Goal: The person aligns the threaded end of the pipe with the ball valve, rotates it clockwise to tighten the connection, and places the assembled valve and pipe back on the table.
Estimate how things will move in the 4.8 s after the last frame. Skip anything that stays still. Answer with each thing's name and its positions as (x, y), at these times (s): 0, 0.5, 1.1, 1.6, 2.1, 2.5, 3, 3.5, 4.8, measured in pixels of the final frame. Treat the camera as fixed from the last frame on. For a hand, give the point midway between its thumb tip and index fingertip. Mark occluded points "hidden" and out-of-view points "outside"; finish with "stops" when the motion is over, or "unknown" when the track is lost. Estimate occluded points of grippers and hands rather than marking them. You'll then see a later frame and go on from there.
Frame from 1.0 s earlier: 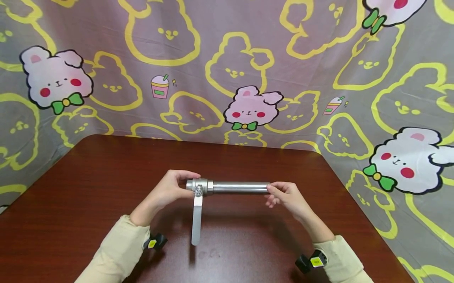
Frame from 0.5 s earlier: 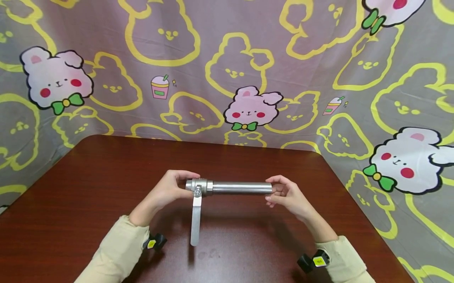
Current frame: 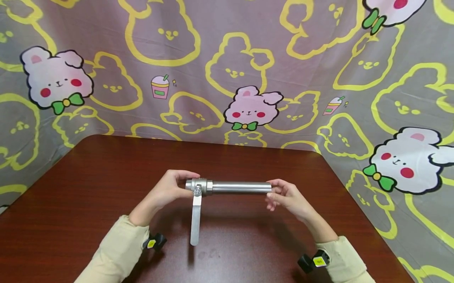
steel ball valve with lever handle: (199, 187) (199, 188) (199, 187) (199, 187) (200, 189) (199, 192) (200, 195) (200, 197) hidden
straight steel pipe: (242, 188) (242, 189) (243, 188) (243, 188) (242, 189) (241, 192) (240, 196) (239, 199) hidden
left hand: (197, 187) (198, 187) (199, 187) (198, 187) (199, 189) (199, 192) (199, 194) (198, 198) unknown
right hand: (266, 192) (267, 192) (266, 192) (267, 192) (266, 194) (264, 196) (261, 200) (260, 204) unknown

